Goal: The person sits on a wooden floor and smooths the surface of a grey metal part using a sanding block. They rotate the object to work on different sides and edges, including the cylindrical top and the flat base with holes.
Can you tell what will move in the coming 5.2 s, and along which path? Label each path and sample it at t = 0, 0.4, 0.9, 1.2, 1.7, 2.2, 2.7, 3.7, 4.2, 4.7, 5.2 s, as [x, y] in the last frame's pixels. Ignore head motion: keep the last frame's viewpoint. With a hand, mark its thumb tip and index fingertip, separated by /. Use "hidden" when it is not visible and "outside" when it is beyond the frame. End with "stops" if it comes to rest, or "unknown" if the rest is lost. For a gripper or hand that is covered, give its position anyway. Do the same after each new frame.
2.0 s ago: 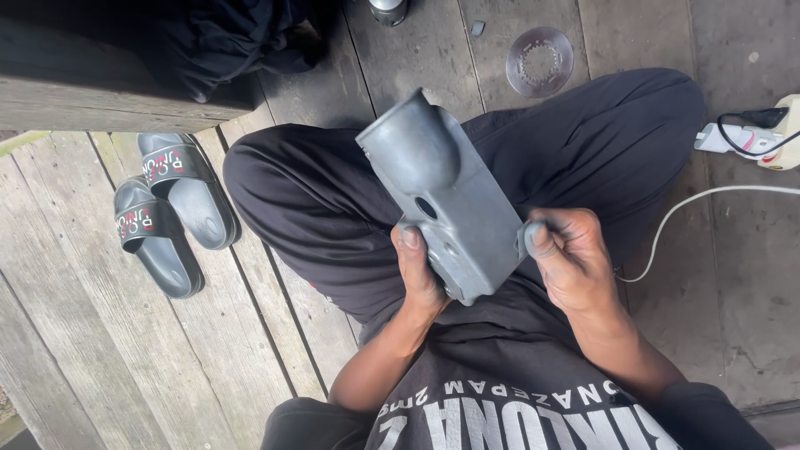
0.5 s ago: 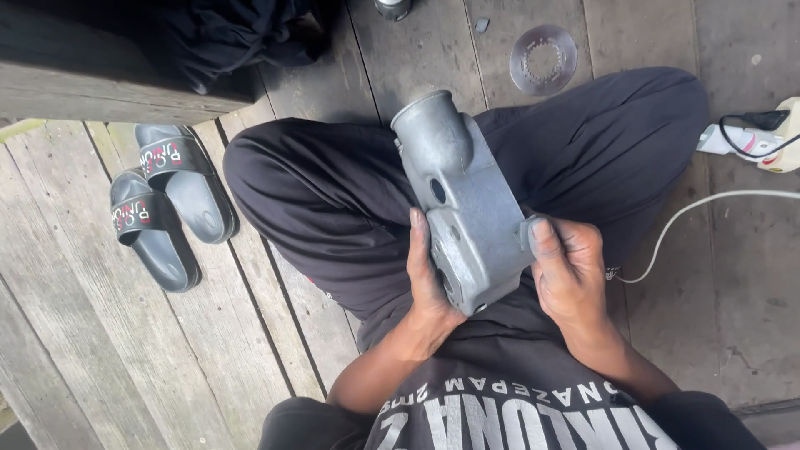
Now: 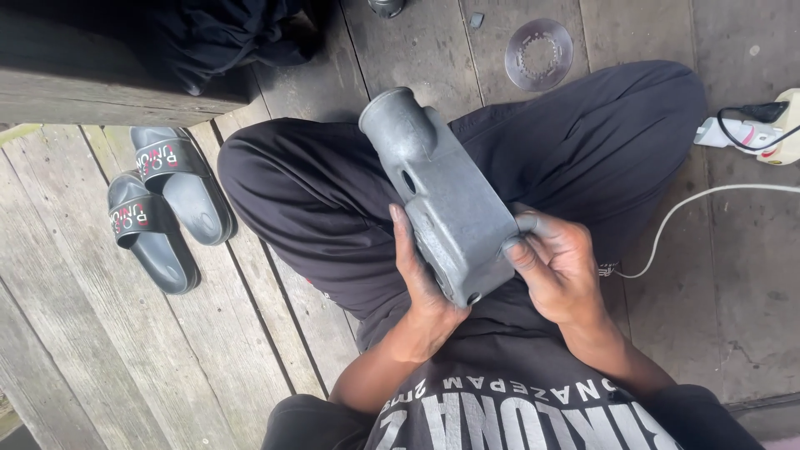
grey metal housing with cylindrical neck: [444, 200] [437, 198] [434, 203] [451, 198] [447, 193] [445, 189] [444, 190] [294, 197] [359, 185] [418, 187] [424, 186]
small folded grey sandpaper piece: [510, 246] [505, 238] [501, 222] [506, 219] [495, 209] [497, 241] [363, 224] [369, 227] [441, 258] [477, 234] [448, 234]
left hand: [383, 193]/[438, 204] [446, 230]/[414, 209] [375, 202]/[437, 190] [393, 182]/[448, 201] [392, 177]/[448, 198] [383, 183]/[442, 188] [385, 188]/[443, 193] [242, 235]/[284, 200] [303, 196]/[348, 186] [369, 198]/[414, 180] [374, 197]/[421, 179]
right hand: [508, 236]/[512, 262] [504, 226]/[505, 260] [506, 212]/[505, 253] [508, 210]/[511, 247] [495, 208]/[506, 240] [492, 229]/[497, 246] [489, 238]/[497, 249] [379, 223]/[383, 222] [455, 255]/[460, 250] [475, 245]/[495, 219] [471, 245]/[478, 208]

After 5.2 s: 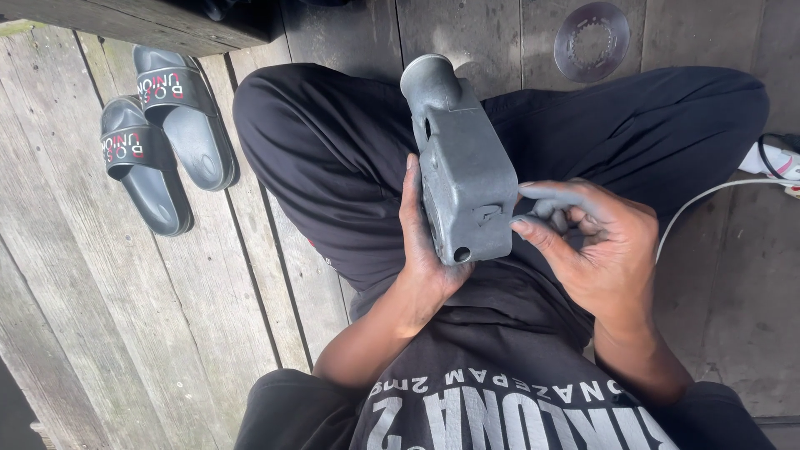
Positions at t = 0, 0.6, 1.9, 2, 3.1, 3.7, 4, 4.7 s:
grey metal housing with cylindrical neck: [460, 162] [464, 168] [472, 173] [474, 173] [469, 182] [455, 182] [447, 175] [450, 152]
small folded grey sandpaper piece: [488, 215] [503, 226] [527, 236] [530, 231] [511, 238] [489, 230] [474, 222] [477, 212]
left hand: [409, 165]/[454, 155] [410, 178]/[450, 155] [429, 179]/[454, 218] [432, 185]/[456, 221] [426, 189]/[461, 192] [406, 186]/[443, 174] [405, 182]/[442, 170] [408, 158]/[440, 146]
right hand: [510, 230]/[526, 192] [488, 236]/[529, 215] [527, 229]/[522, 170] [534, 224]/[522, 172] [513, 241]/[504, 196] [491, 243]/[487, 189] [488, 234]/[498, 178] [486, 220]/[490, 168]

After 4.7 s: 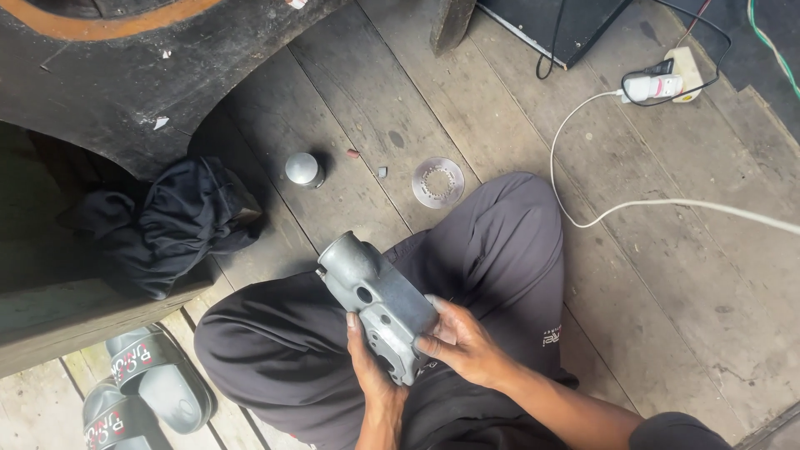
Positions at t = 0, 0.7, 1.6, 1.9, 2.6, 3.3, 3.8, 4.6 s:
grey metal housing with cylindrical neck: [379, 306] [395, 304] [391, 295] [395, 292] [394, 287] [390, 291] [384, 288] [380, 289]
small folded grey sandpaper piece: [418, 342] [411, 331] [417, 321] [419, 318] [416, 306] [412, 307] [410, 303] [400, 307]
left hand: [351, 324]/[375, 302] [364, 313]/[391, 293] [362, 306]/[387, 286] [362, 297]/[391, 282] [357, 277]/[388, 288] [350, 280]/[385, 279] [352, 294]/[379, 277] [350, 299]/[376, 279]
right hand: [422, 347]/[413, 304] [413, 334]/[405, 310] [418, 325]/[409, 297] [418, 321]/[414, 292] [408, 305]/[411, 297] [410, 315]/[412, 306] [408, 313]/[415, 306] [400, 313]/[391, 300]

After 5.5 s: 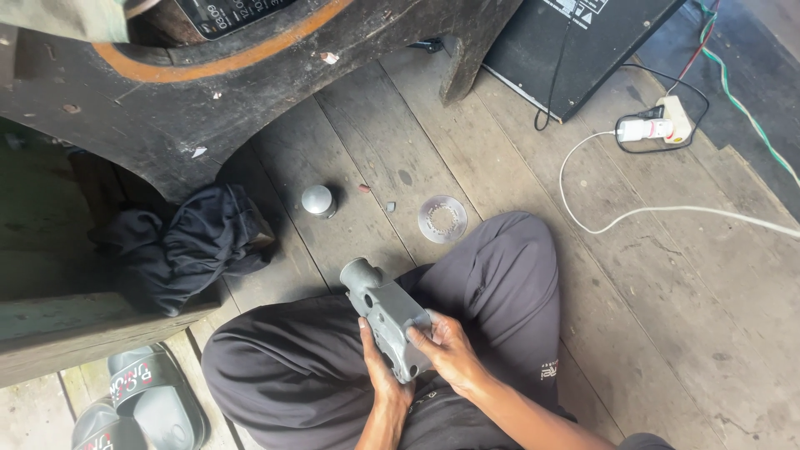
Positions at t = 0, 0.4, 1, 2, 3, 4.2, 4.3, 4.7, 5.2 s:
small folded grey sandpaper piece: [411, 330] [412, 338] [417, 327] [427, 323] [427, 355] [416, 333] [419, 352] [422, 343] [413, 329]
left hand: [361, 327]/[386, 310] [362, 326]/[386, 309] [370, 328]/[395, 311] [364, 307]/[400, 309] [366, 313]/[402, 311] [359, 318]/[393, 317] [359, 317]/[394, 316] [358, 313]/[389, 318] [358, 314]/[390, 323]
right hand: [409, 333]/[406, 333] [410, 343]/[404, 331] [418, 337]/[414, 332] [421, 329]/[437, 289] [421, 365]/[435, 296] [414, 341]/[434, 290] [412, 353]/[429, 303] [417, 351]/[429, 315] [407, 335]/[416, 338]

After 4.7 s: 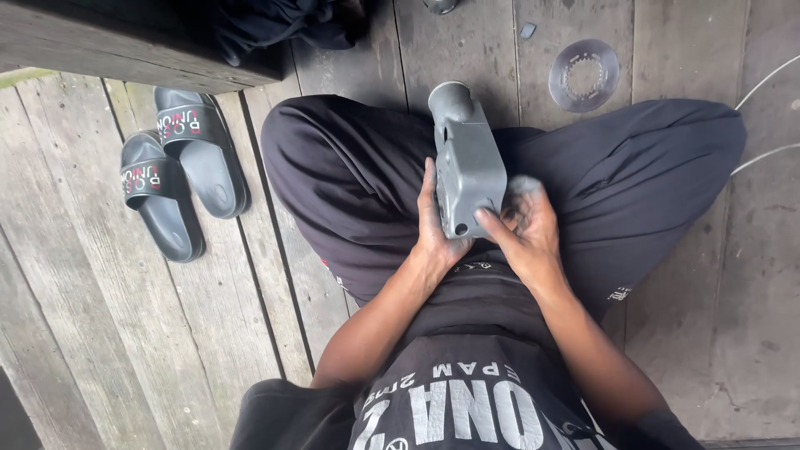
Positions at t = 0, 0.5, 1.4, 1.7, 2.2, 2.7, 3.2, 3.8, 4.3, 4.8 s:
grey metal housing with cylindrical neck: [468, 162] [465, 167] [465, 193] [463, 198] [461, 198] [477, 188] [464, 180] [451, 177] stops
small folded grey sandpaper piece: [482, 209] [485, 189] [470, 229] [465, 239] [481, 243] [502, 197] [493, 172] [491, 176] hidden hidden
left hand: [430, 146]/[463, 167] [428, 147]/[459, 173] [432, 179]/[462, 184] [428, 185]/[459, 190] [426, 186]/[455, 186] [477, 184]/[460, 168] [461, 159]/[453, 173] [448, 153]/[450, 175] [430, 164]/[449, 172] [431, 163]/[449, 173]
right hand: [476, 215]/[503, 182] [477, 194]/[483, 201] [469, 218]/[485, 211] [469, 235]/[476, 228] [473, 239]/[487, 241] [496, 204]/[514, 178] [490, 189]/[487, 174] [471, 227]/[485, 176] [465, 228]/[481, 172] [462, 235]/[481, 174]

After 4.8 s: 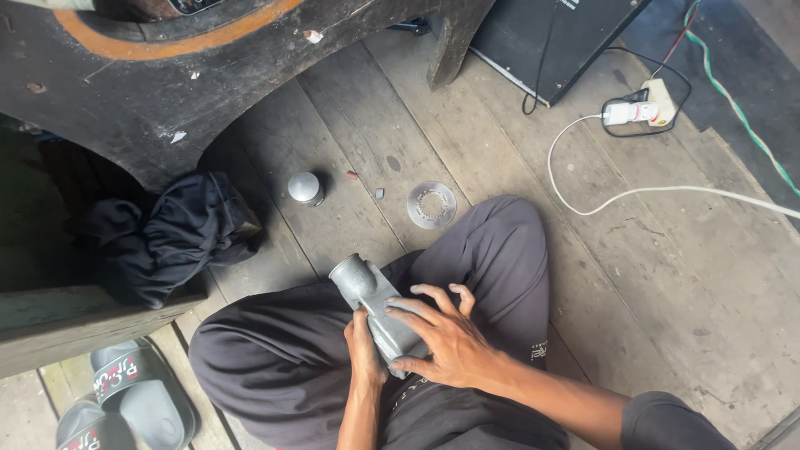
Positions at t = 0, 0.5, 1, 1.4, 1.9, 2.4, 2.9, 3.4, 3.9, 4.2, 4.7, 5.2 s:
small folded grey sandpaper piece: hidden hidden hidden hidden hidden hidden hidden [396, 318] [402, 328] [408, 336] [413, 336] [402, 320]
right hand: [390, 368]/[388, 311] [392, 366]/[388, 312] [386, 370]/[382, 314] [386, 363]/[380, 313] [383, 363]/[382, 314] [376, 358]/[373, 310] [377, 362]/[374, 313] [392, 339]/[391, 325] [400, 332]/[400, 331] [407, 341]/[401, 338] [412, 342]/[403, 341] [403, 329]/[397, 328]

